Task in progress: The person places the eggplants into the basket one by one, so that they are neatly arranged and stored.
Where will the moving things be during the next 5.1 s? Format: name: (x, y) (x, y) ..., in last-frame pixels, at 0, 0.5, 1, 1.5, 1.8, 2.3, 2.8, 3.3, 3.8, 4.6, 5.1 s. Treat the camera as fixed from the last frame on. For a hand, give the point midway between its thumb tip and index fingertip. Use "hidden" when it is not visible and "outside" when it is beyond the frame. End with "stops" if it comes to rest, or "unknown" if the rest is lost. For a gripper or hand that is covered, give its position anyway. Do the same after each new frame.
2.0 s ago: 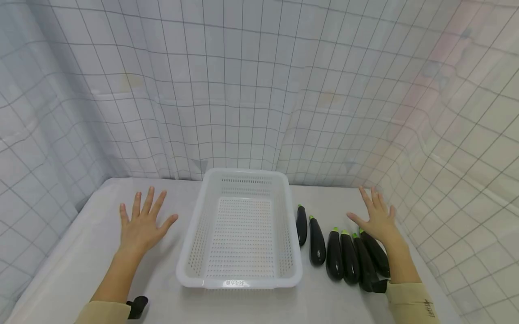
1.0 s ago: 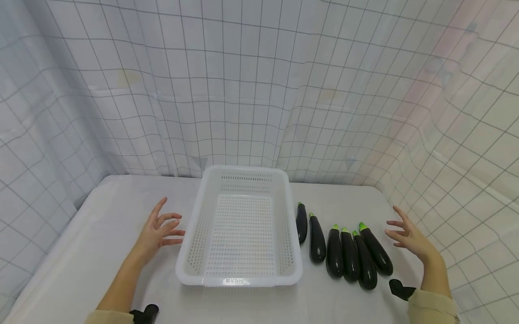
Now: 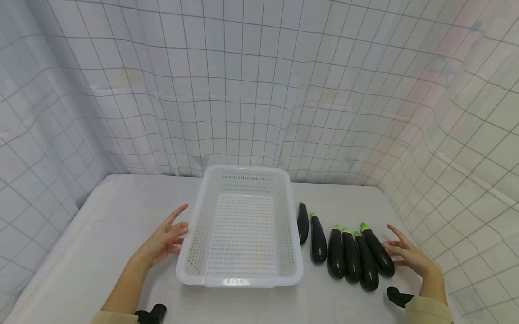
dark purple eggplant with green stem: (378, 250) (378, 250) (378, 250) (377, 250) (378, 246) (380, 235) (377, 218) (361, 194) (334, 177) (283, 164) (258, 173)
right hand: (377, 234) (373, 238) (368, 239) (368, 240) (371, 235) (375, 226) (372, 209) (357, 187) (329, 169) (275, 165) (252, 175)

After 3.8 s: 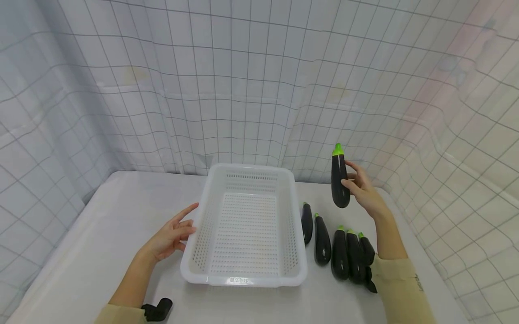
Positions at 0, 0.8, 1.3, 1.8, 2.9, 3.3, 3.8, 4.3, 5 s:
dark purple eggplant with green stem: (339, 177) (288, 164) (263, 173) (253, 183) (255, 194) stops
right hand: (335, 169) (280, 164) (256, 174) (246, 185) (251, 195) (251, 195) (248, 191) (254, 185) (289, 178)

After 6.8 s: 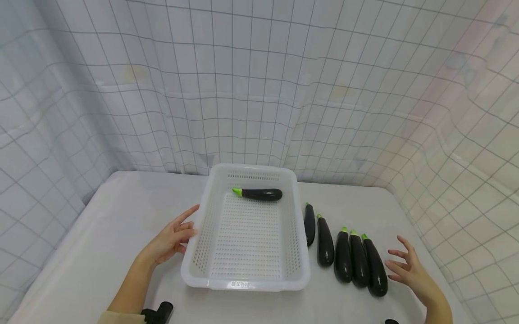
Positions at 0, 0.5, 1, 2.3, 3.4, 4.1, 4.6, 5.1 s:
dark purple eggplant with green stem: (375, 266) (375, 266) (375, 266) (377, 265) (366, 223) (338, 196) (320, 182) (294, 175)
right hand: (383, 246) (377, 256) (373, 257) (371, 255) (362, 217) (333, 191) (314, 181) (286, 180)

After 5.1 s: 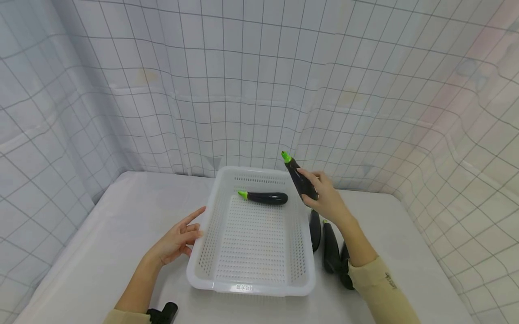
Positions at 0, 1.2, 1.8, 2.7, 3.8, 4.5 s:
dark purple eggplant with green stem: (301, 179) (261, 200) (261, 206) stops
right hand: (292, 183) (256, 203) (253, 210) (253, 209) (254, 205) (283, 188)

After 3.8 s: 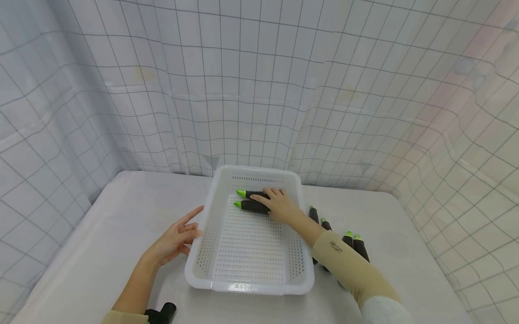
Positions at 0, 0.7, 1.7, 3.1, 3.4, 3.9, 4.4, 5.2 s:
dark purple eggplant with green stem: (361, 249) (361, 249) (361, 249) (361, 249) (361, 249) (361, 249) (363, 267) (364, 266)
right hand: (252, 204) (281, 187) (346, 205) (372, 248) (367, 253) (361, 254) stops

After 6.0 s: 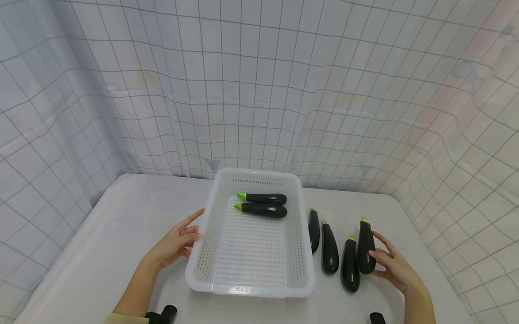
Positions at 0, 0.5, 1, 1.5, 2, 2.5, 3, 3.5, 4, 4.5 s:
dark purple eggplant with green stem: (366, 247) (356, 226) (341, 211) (326, 197) (302, 192) (277, 197) (264, 207) (259, 214) (259, 221) (260, 222)
right hand: (362, 240) (352, 221) (337, 206) (322, 193) (296, 192) (270, 201) (258, 212) (252, 221) stops

